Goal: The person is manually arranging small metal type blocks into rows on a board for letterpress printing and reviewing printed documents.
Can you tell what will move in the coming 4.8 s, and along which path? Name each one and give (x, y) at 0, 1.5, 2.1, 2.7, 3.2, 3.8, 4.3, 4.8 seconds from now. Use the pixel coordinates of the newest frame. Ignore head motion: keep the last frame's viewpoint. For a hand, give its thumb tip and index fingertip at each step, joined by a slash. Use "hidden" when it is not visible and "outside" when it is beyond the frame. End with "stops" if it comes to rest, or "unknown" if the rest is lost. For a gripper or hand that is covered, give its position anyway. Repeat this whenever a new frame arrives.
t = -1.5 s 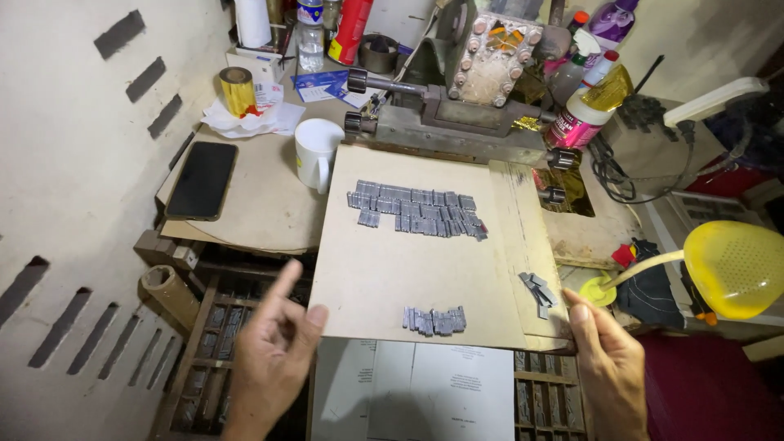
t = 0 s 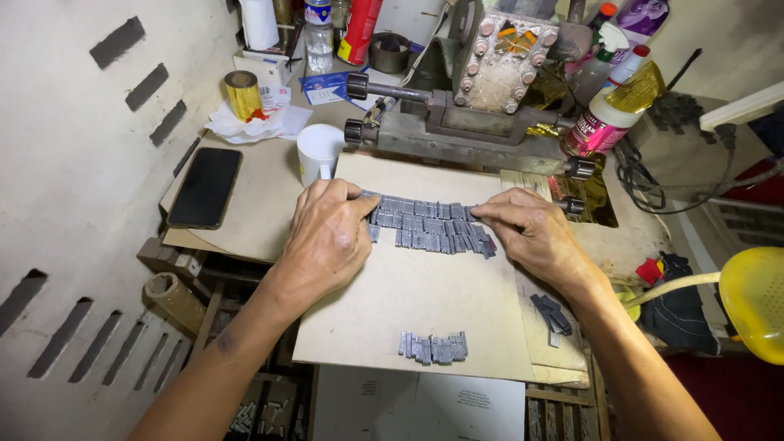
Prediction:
left hand: (353, 219)/(376, 206) (365, 214)/(383, 198) (337, 184)/(376, 161) (373, 197)/(385, 176) (329, 208)/(346, 193) (339, 229)/(356, 210) (338, 217)/(362, 199) (355, 219)/(366, 216)
right hand: (485, 214)/(471, 212) (477, 209)/(466, 192) (481, 209)/(473, 189) (468, 206)/(459, 183) (500, 242)/(490, 227) (483, 235)/(473, 222) (479, 236)/(465, 213) (480, 230)/(462, 212)

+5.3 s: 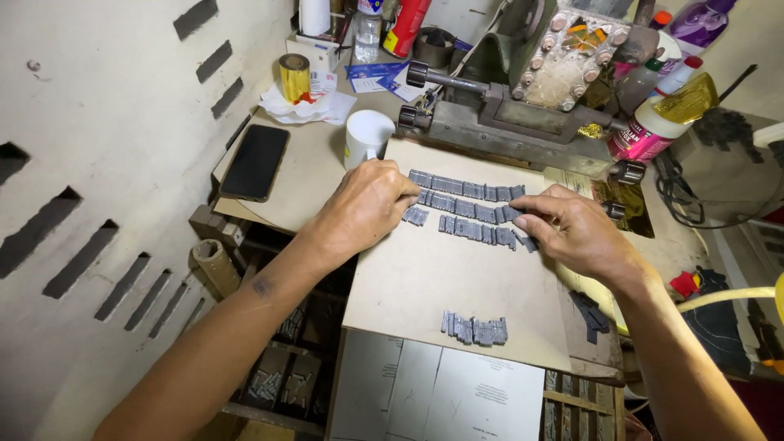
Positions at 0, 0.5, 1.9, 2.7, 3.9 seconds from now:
printed white sheet marked Y: (488, 398) (488, 398) (488, 398) (497, 415) (496, 414)
left hand: (408, 199)/(419, 200) (399, 194)/(405, 203) (419, 418)/(391, 356) (326, 372)/(313, 349) (311, 373)/(303, 347)
right hand: (522, 217)/(512, 202) (517, 221)/(512, 207) (518, 430)/(560, 416) outside/(547, 429) outside/(545, 435)

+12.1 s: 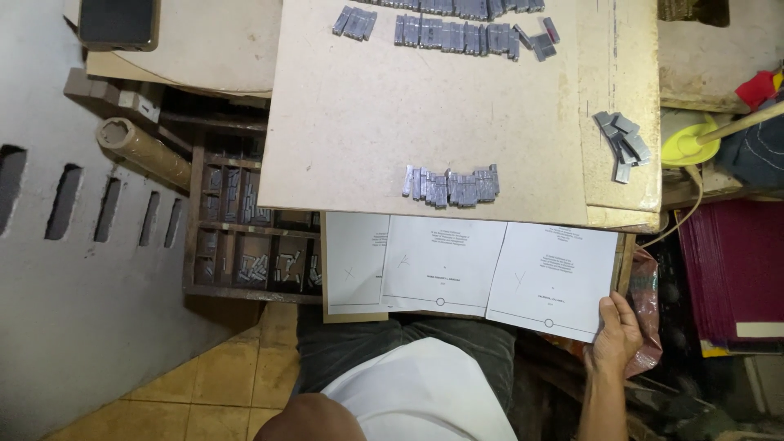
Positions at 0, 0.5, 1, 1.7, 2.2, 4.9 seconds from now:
printed white sheet marked Y: (554, 279) (546, 280) (544, 280) (529, 273) (529, 272) (530, 290)

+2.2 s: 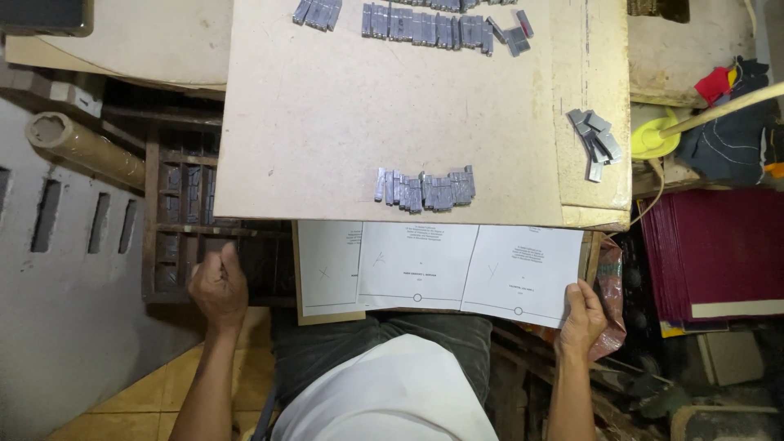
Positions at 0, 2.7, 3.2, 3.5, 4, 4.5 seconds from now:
printed white sheet marked Y: (522, 273) (522, 306) stops
left hand: (226, 248)/(231, 271) (243, 244)/(238, 274) stops

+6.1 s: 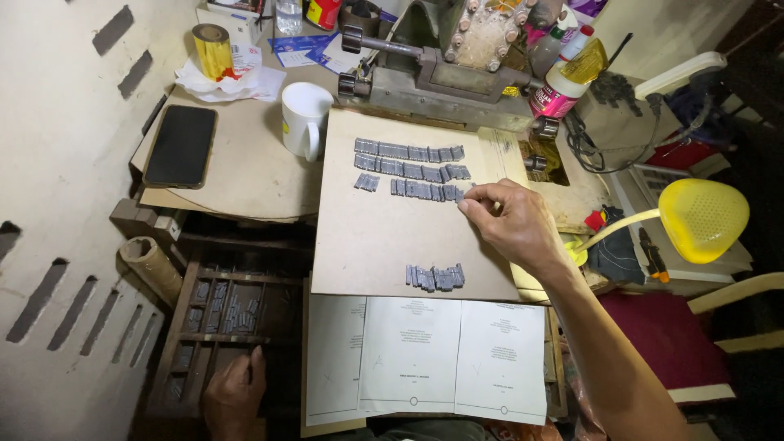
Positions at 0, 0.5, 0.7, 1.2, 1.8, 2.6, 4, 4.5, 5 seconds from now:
right hand: (463, 204)/(465, 206) (500, 199)/(494, 200) (489, 199)/(482, 202) (481, 204)/(467, 194) (474, 203)/(473, 202) (482, 228)/(473, 220) (468, 197)/(469, 185) (478, 198)/(481, 205) (471, 194)/(477, 196)

